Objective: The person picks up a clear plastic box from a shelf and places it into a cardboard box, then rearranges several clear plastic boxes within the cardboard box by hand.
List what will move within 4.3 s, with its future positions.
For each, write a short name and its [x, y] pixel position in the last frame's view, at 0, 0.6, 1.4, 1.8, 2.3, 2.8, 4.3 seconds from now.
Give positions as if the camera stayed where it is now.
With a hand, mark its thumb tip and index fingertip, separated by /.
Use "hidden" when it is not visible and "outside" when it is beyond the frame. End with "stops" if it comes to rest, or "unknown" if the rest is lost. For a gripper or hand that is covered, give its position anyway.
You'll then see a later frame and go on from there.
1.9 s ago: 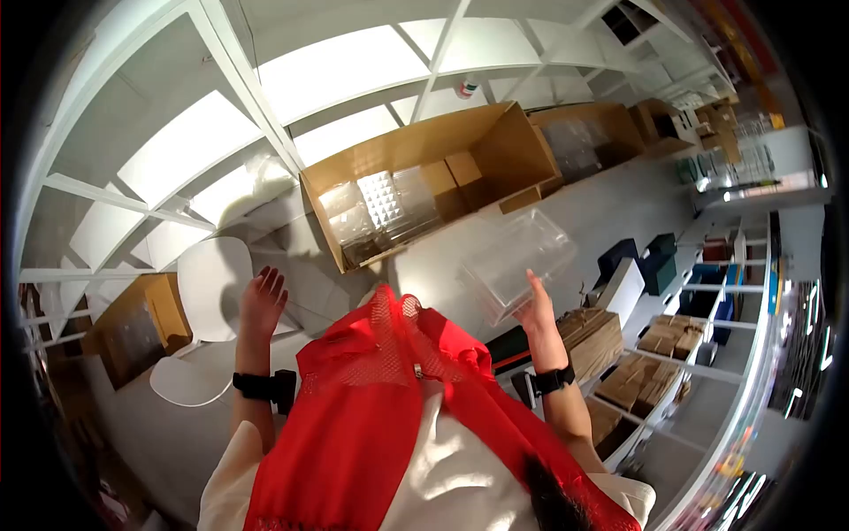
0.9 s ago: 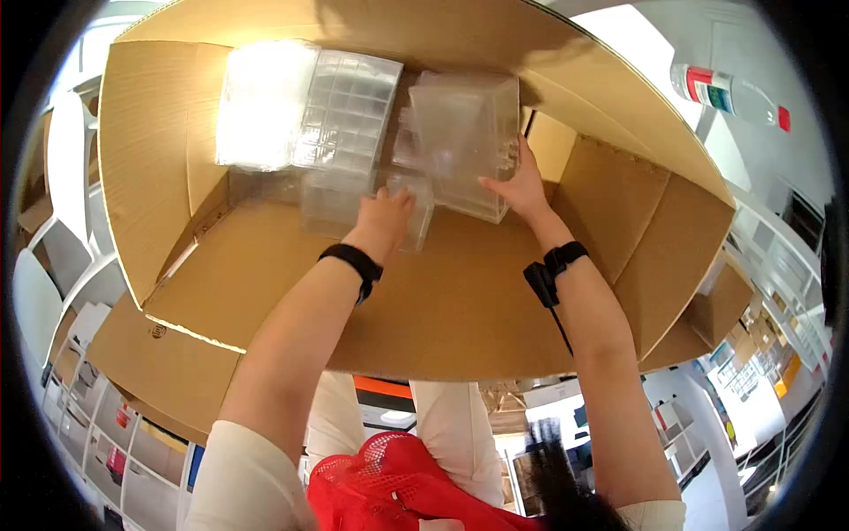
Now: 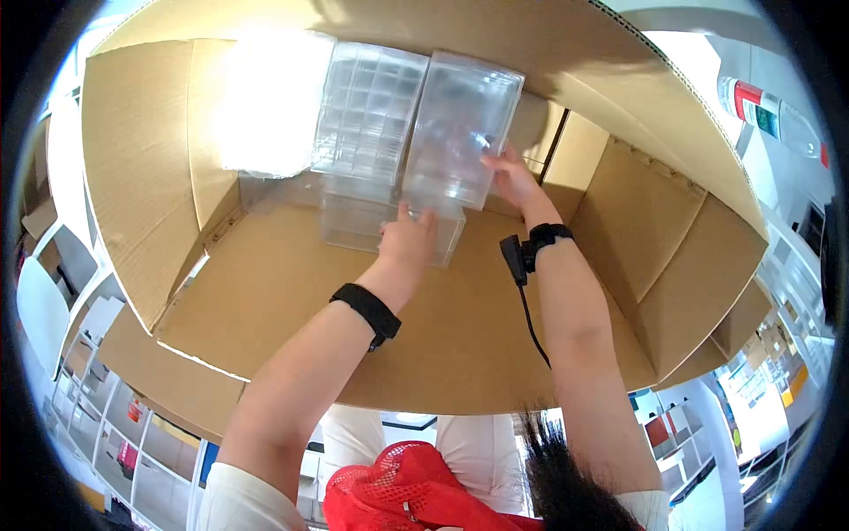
left hand: [412, 246]/[433, 211] [409, 251]/[428, 210] [368, 236]/[379, 201] [332, 234]/[337, 193] [149, 252]/[133, 189] [105, 287]/[101, 205] [84, 208]/[95, 177]
right hand: [483, 160]/[490, 135] [506, 116]/[482, 117] [462, 193]/[444, 213] [451, 217]/[460, 210] unknown

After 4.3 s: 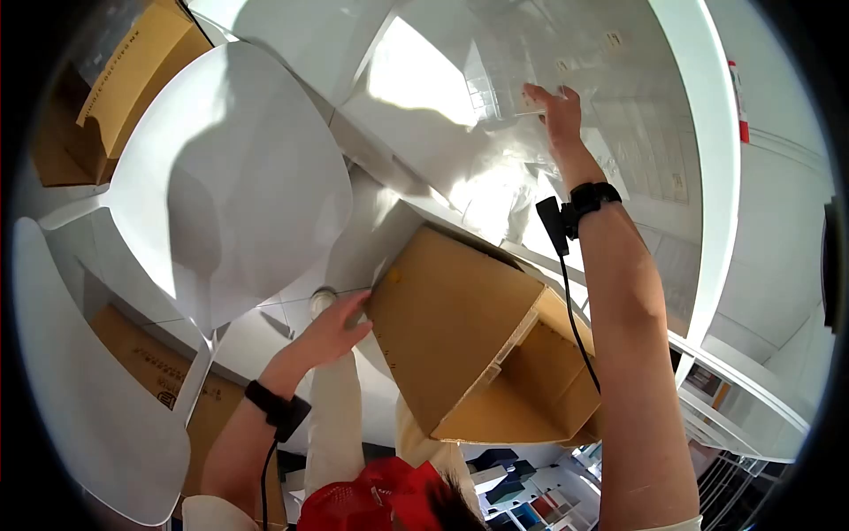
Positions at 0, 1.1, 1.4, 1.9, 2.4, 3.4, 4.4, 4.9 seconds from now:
clear plastic grid organizer: [511, 86] [530, 413] [541, 386] [496, 317] [505, 327] [485, 342] [436, 351] [431, 357]
left hand: [367, 325]/[366, 293] [500, 447]/[480, 419] [530, 404]/[522, 378] [486, 328]/[478, 307] [488, 339]/[501, 322] [485, 356]/[482, 355] [419, 348]/[413, 340] [411, 365]/[395, 349]
right hand: [527, 84]/[554, 86] [523, 449]/[551, 393] [535, 403]/[521, 388] [495, 325]/[492, 317] [497, 329]/[502, 317] [498, 340]/[501, 322] [439, 369]/[455, 341] [451, 376]/[451, 349]

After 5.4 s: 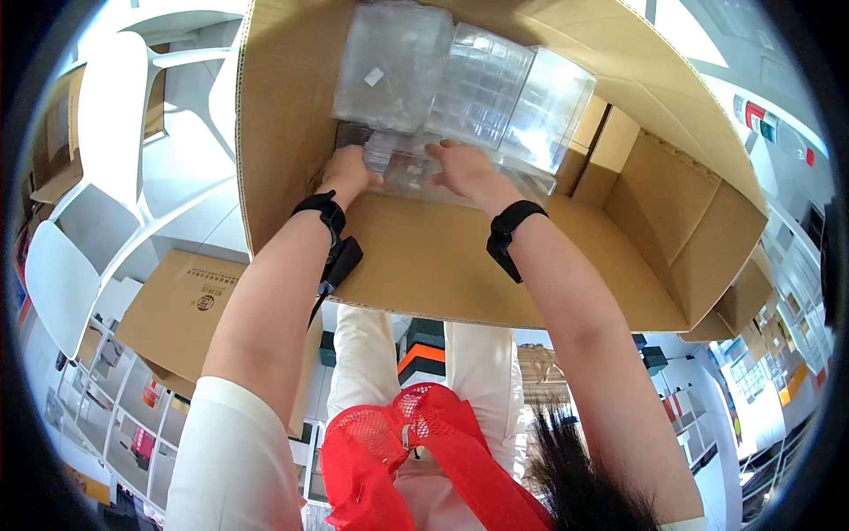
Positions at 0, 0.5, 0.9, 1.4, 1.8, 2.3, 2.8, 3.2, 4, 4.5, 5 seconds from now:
clear plastic grid organizer: [402, 165] [414, 164] [420, 166] [399, 161] stops
clear plastic compartment organizer: hidden hidden hidden hidden hidden hidden hidden hidden [508, 97] [494, 58] [483, 84]
left hand: [377, 182]/[364, 162] [389, 170]/[385, 141] [391, 165]/[388, 145] [351, 150]/[341, 116] [100, 57]/[112, 41] [128, 156]/[116, 145] [129, 154]/[121, 147] [152, 156]/[128, 145] [259, 114]/[249, 60] stops
right hand: [434, 183]/[434, 149] [441, 183]/[464, 153] [453, 176]/[469, 147] [530, 202]/[532, 159] unknown

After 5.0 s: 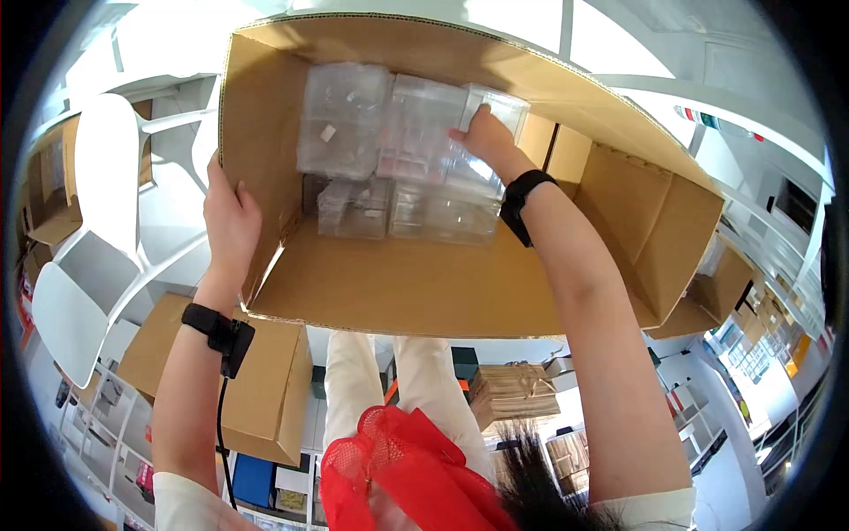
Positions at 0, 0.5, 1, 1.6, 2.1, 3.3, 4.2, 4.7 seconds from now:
clear plastic compartment organizer: [423, 130] [420, 130] [431, 130] [413, 149] [412, 149] [418, 125] [433, 118] [430, 118]
right hand: [447, 135]/[480, 114] [422, 171]/[444, 105] [428, 135]/[492, 124] [389, 170]/[448, 161] [448, 144]/[444, 157] [425, 122]/[442, 122] [423, 109]/[420, 130] [442, 122]/[470, 134]

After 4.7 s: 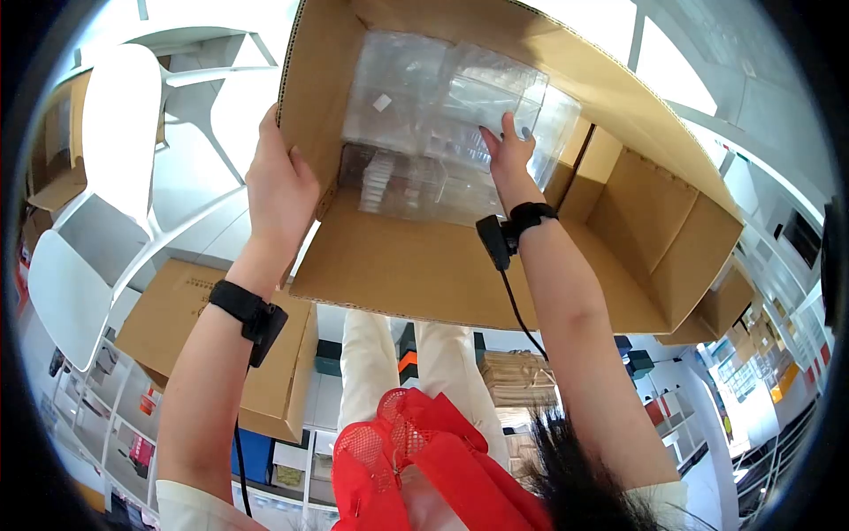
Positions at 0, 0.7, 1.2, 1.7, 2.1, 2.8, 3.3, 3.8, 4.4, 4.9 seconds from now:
clear plastic divided organizer: hidden hidden hidden hidden hidden [233, 80] [492, 177] [500, 172] [562, 134] [556, 130]
left hand: [288, 151]/[280, 104] [303, 163]/[291, 109] [178, 145]/[205, 110] [94, 131]/[102, 119] [94, 130]/[104, 118] [151, 160]/[166, 140] [432, 143]/[429, 110] [459, 141]/[444, 132] [467, 127]/[509, 77] [464, 113]/[512, 73]
right hand: [505, 112]/[524, 126] [417, 150]/[444, 91] unknown

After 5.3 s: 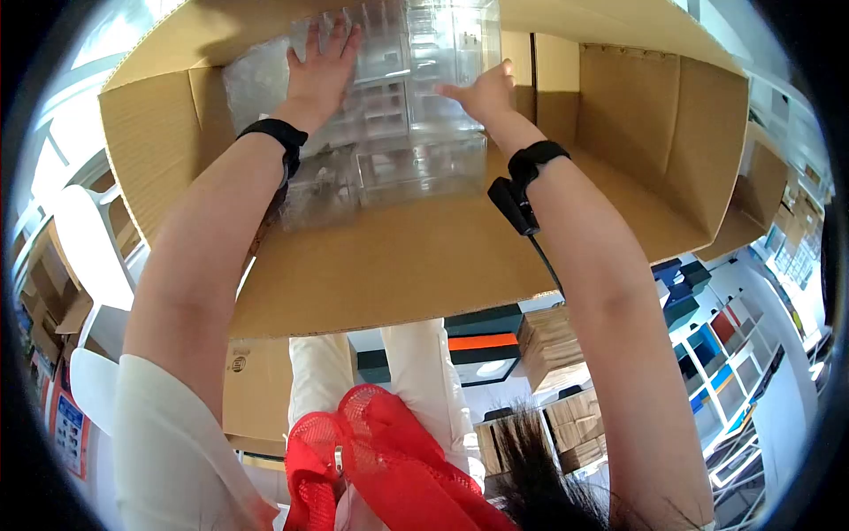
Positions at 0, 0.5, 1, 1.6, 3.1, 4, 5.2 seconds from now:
clear plastic divided organizer: [454, 56] [445, 56] [449, 60] [456, 63] [464, 102] [471, 81] [480, 81]
left hand: [334, 87]/[357, 28] [325, 206]/[333, 167] [326, 203]/[326, 169] [420, 110]/[410, 96] [404, 132]/[392, 107] [334, 99]/[345, 34] [343, 69]/[341, 25]
right hand: [434, 89]/[507, 63] [470, 80]/[521, 64] [470, 94]/[507, 65] [453, 86]/[505, 73] [432, 80]/[455, 37] [430, 53]/[504, 23] [443, 53]/[535, 49]

